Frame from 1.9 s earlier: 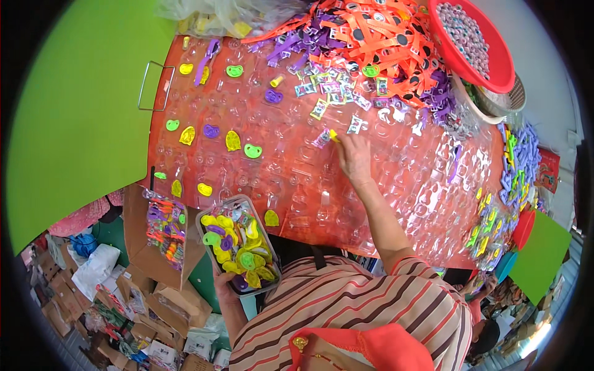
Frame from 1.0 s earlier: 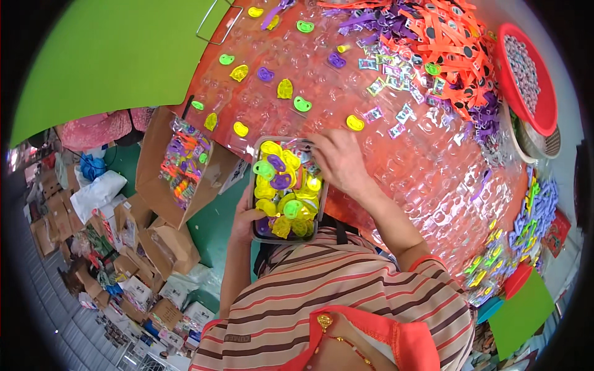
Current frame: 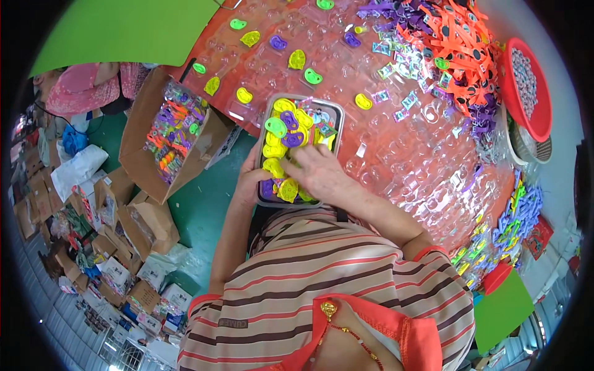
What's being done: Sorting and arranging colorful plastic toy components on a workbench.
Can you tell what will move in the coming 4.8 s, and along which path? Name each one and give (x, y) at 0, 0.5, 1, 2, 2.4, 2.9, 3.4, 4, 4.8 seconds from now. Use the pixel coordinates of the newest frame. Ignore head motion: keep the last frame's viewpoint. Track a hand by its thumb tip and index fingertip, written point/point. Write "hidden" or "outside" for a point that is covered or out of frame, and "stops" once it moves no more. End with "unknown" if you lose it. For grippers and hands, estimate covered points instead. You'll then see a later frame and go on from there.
clear plastic tub of toy parts: (299, 151) (288, 156) (266, 162) (236, 170) (236, 167) (237, 164) (239, 158) (249, 151) (299, 142)
translucent yellow shield-shaped piece: hidden hidden (311, 73) (283, 79) (286, 106) (303, 86) (326, 66) (340, 22) (341, 21)
left hand: (270, 175)/(270, 137) (260, 179)/(262, 144) (246, 187)/(243, 152) (223, 197)/(217, 167) (222, 195)/(217, 164) (224, 191)/(217, 159) (224, 185)/(219, 155) (234, 176)/(230, 144) (268, 161)/(275, 123)
right hand: (297, 178)/(287, 163) (275, 179)/(268, 170) (314, 69)/(308, 64) (285, 73)/(280, 67) (287, 99)/(285, 93) (304, 78)/(306, 57) (332, 59)/(333, 45) (353, 27)/(352, 17) (309, 159)/(307, 146)

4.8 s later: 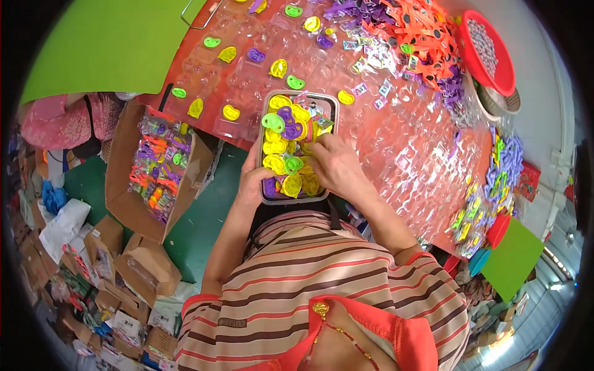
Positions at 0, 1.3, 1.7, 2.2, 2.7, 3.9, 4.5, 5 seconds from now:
clear plastic tub of toy parts: (297, 147) (301, 167) (313, 172) (322, 162) (332, 141) (315, 161) (271, 172) (256, 182)
translucent yellow shield-shaped piece: hidden (373, 74) (344, 58) stops
purple toy pacifier: hidden hidden hidden hidden hidden (334, 117) (337, 96) (321, 138)
left hand: (272, 172)/(269, 133) (292, 196)/(275, 158) (302, 203)/(284, 168) (308, 187)/(295, 151) (314, 164)/(306, 129) (297, 187)/(287, 149) (261, 203)/(246, 170) (248, 211)/(232, 181)
right hand: (313, 160)/(309, 148) (375, 74)/(374, 67) (344, 57)/(341, 49) (330, 120)/(327, 108) (358, 115)/(355, 100) (342, 117)/(338, 113) (337, 105)/(335, 92) (322, 147)/(320, 134)

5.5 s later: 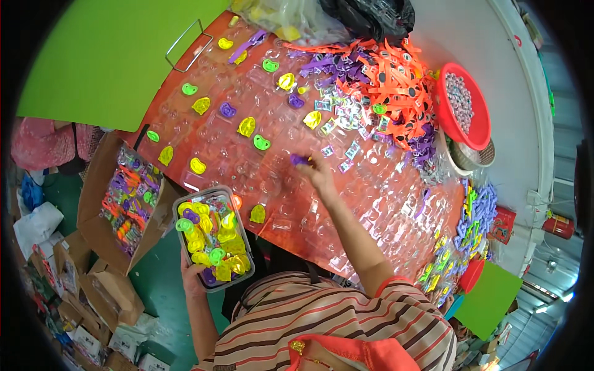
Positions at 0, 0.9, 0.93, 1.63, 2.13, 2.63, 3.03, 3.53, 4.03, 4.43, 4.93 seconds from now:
clear plastic tub of toy parts: (213, 238) (215, 240) (215, 241) (214, 240) (209, 243) (208, 246) (219, 244) (228, 242) (214, 253) (219, 248) (220, 244)
purple toy pacifier: (299, 160) (304, 143) (303, 145) (286, 188) (292, 184) (266, 225) (236, 255) (239, 263) (228, 271) (232, 265) (233, 259)
left hand: (204, 267)/(191, 234) (206, 270)/(192, 238) (206, 269)/(192, 238) (205, 268)/(193, 238) (201, 270)/(189, 240) (197, 273)/(186, 242) (205, 271)/(195, 239) (211, 271)/(201, 238) (202, 279)/(192, 248) (206, 275)/(197, 242) (207, 271)/(196, 240)
right hand: (297, 167)/(296, 157) (311, 147)/(306, 133) (310, 149)/(306, 135) (291, 184)/(283, 178) (298, 180)/(292, 174) (272, 226)/(261, 222) (241, 246)/(232, 241) (212, 240)/(203, 228) (208, 251)/(194, 240) (229, 218)/(222, 214) (244, 257)/(243, 252)

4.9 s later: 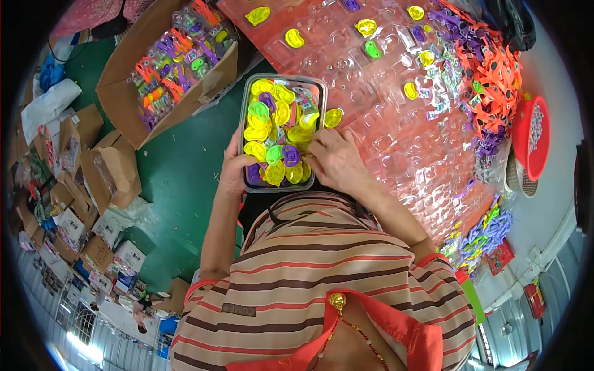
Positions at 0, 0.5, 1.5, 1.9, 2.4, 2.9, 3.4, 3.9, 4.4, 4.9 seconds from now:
clear plastic tub of toy parts: (281, 134) (273, 132) (286, 128) (329, 119) (333, 127) (304, 121) (343, 130) (352, 131) (340, 130) (371, 123)
purple toy pacifier: (291, 156) (279, 146) (291, 144) (324, 135) (332, 144) (304, 140) (341, 150) (344, 160) (337, 162) (364, 151)
translucent yellow shield-shaped piece: hidden (304, 144) (314, 61) stops
translucent yellow shield-shaped piece: hidden hidden hidden hidden hidden (386, 164) (393, 144) stops
translucent yellow shield-shaped piece: hidden hidden hidden hidden hidden hidden (366, 152) (416, 136) (418, 118) (416, 113)
left hand: (255, 161)/(251, 121) (249, 161)/(245, 123) (261, 157)/(257, 116) (296, 143)/(297, 100) (307, 149)/(309, 108) (282, 150)/(277, 104) (317, 153)/(318, 109) (329, 152)/(330, 107) (324, 159)/(317, 110) (351, 139)/(349, 96)
right hand: (310, 158)/(311, 151) (316, 142)/(317, 136) (312, 112)/(310, 105) (321, 169)/(308, 155) (359, 179)/(357, 170) (389, 162)/(390, 156) (376, 161)/(381, 154) (426, 140)/(427, 137) (428, 119)/(427, 112) (425, 124)/(426, 117)

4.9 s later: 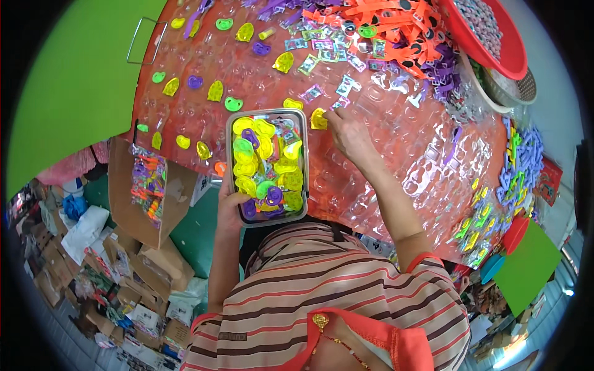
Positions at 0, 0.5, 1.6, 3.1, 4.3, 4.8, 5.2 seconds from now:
clear plastic tub of toy parts: (267, 168) (265, 153) (258, 111) (262, 126) (362, 165) (350, 160) (340, 153)
purple toy pacifier: (274, 196) (263, 182) (258, 138) (261, 155) (352, 191) (342, 186) (334, 179)
translucent yellow shield-shaped piece: hidden hidden (357, 104) (349, 74) stops
translucent yellow shield-shaped piece: hidden hidden hidden hidden hidden (358, 167) (376, 145)
left hand: (246, 198)/(238, 158) (235, 179)/(237, 141) (229, 137)/(232, 102) (233, 150)/(237, 110) (334, 181)/(341, 141) (323, 177)/(326, 137) (313, 170)/(316, 131)
right hand: (332, 124)/(329, 116) (317, 130)/(320, 124) (355, 101)/(356, 97) (330, 119)/(328, 108) (381, 161)/(385, 158) (366, 169)/(367, 159) (376, 154)/(374, 143)

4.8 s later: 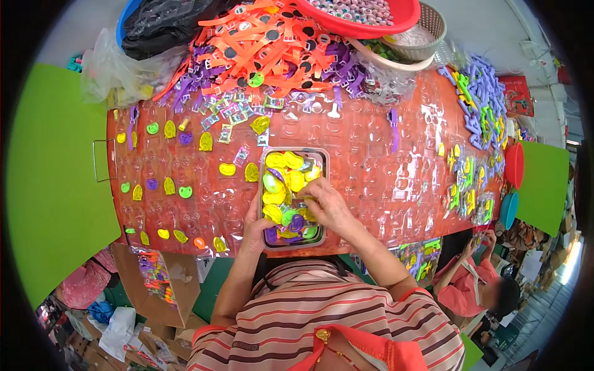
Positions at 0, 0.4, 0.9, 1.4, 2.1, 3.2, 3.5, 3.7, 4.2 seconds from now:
clear plastic tub of toy parts: (293, 198) (283, 195) (278, 194) (270, 197) (278, 199) (273, 207) (271, 216) (270, 224) (281, 237)
purple toy pacifier: (296, 223) (287, 219) (282, 218) (274, 222) (282, 223) (278, 231) (276, 241) (278, 247) (287, 259)
translucent yellow shield-shaped piece: (299, 201) (308, 175) (296, 184) (323, 139) (314, 135) stops
yellow toy pacifier: hidden hidden hidden hidden hidden (287, 147) (292, 123) (289, 127) (289, 127)
left hand: (273, 223)/(266, 186) (264, 220)/(257, 185) (258, 219)/(254, 184) (251, 222)/(246, 188) (258, 224)/(254, 189) (255, 231)/(251, 197) (253, 245)/(244, 212) (256, 252)/(244, 220) (266, 264)/(255, 230)
right hand: (306, 200)/(302, 192) (310, 182)/(304, 173) (299, 186)/(292, 177) (329, 134)/(327, 127) (280, 170)/(281, 158) (292, 153)/(292, 147) (297, 128)/(296, 115) (296, 142)/(294, 133) (264, 214)/(261, 200)

